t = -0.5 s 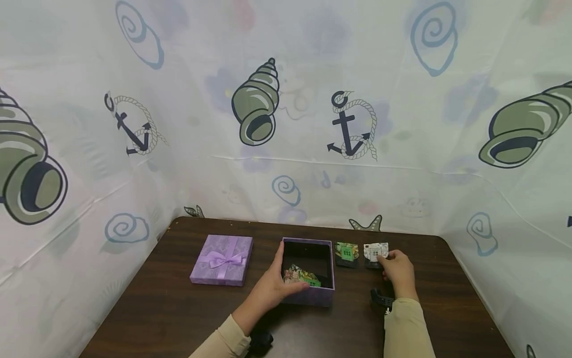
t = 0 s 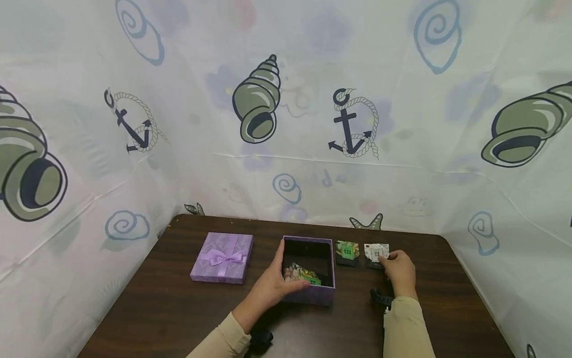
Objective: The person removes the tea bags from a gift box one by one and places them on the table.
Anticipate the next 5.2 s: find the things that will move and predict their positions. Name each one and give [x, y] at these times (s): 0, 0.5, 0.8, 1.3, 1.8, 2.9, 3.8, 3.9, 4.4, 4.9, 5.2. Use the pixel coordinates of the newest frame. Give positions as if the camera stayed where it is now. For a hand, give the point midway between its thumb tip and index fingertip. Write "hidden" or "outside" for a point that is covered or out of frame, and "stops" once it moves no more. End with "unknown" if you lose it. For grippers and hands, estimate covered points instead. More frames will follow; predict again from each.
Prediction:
right hand: [377, 257] [375, 257] [376, 257] [378, 256] [385, 241] [336, 243] [311, 257] [309, 259] [295, 258] [281, 261] [279, 262]

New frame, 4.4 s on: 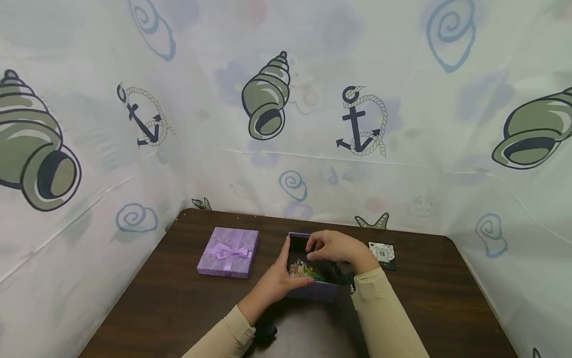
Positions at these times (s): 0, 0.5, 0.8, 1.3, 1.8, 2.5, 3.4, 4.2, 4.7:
right hand: [300, 255] [287, 257] [285, 258] [285, 262] [288, 267] [289, 263] [287, 256] stops

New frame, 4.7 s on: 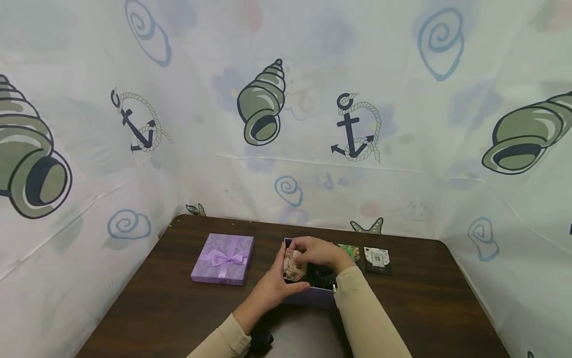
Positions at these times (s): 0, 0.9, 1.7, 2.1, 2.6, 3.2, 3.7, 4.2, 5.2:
beige and black tea bag: [295, 266] [311, 249] [349, 233] [368, 242] [398, 257] [412, 266] stops
right hand: [284, 258] [310, 247] [347, 237] [370, 242] [401, 255] [410, 265] [403, 267] [404, 268] [413, 255]

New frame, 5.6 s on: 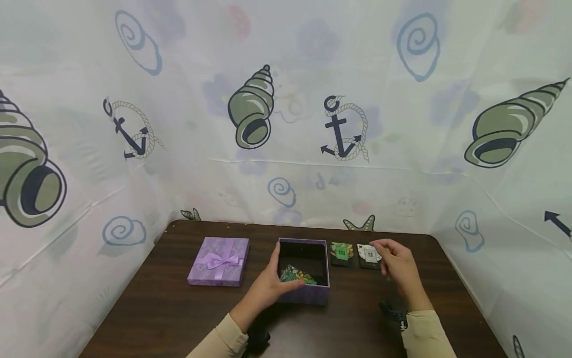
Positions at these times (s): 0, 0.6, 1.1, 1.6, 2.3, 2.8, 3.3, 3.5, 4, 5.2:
teal floral tea bag: [290, 275] [290, 275] [290, 275] [290, 275] [290, 275] [294, 274] [292, 271] [291, 267] [291, 266] [316, 231]
right hand: [365, 244] [312, 240] [287, 244] [281, 255] [279, 262] [284, 269] [286, 263] [285, 255] [283, 256] [316, 225]

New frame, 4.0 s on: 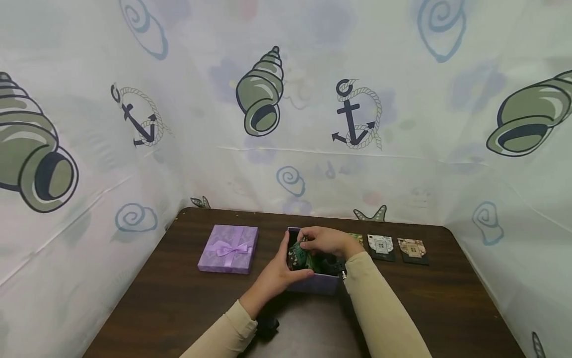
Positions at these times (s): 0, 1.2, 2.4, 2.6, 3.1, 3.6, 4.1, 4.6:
teal floral tea bag: [299, 257] [325, 222] [361, 274] [358, 282] [357, 285] [356, 282] stops
right hand: [292, 246] [325, 216] [358, 273] [352, 277] [346, 283] [345, 282] [347, 283] [361, 275]

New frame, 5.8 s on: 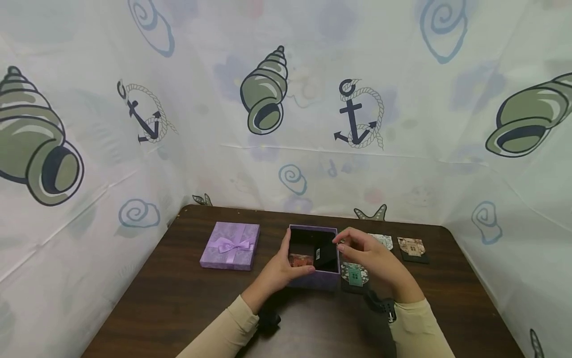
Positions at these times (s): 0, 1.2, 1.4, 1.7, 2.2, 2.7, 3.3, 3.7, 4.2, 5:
red and black tea bag: [301, 262] [301, 262] [301, 262] [301, 262] [297, 260] [298, 258] [297, 258] [296, 255] [299, 252] [313, 218]
right hand: [328, 246] [285, 249] [285, 251] [285, 255] [289, 261] [287, 257] [287, 251] [285, 249] [285, 247] [306, 213]

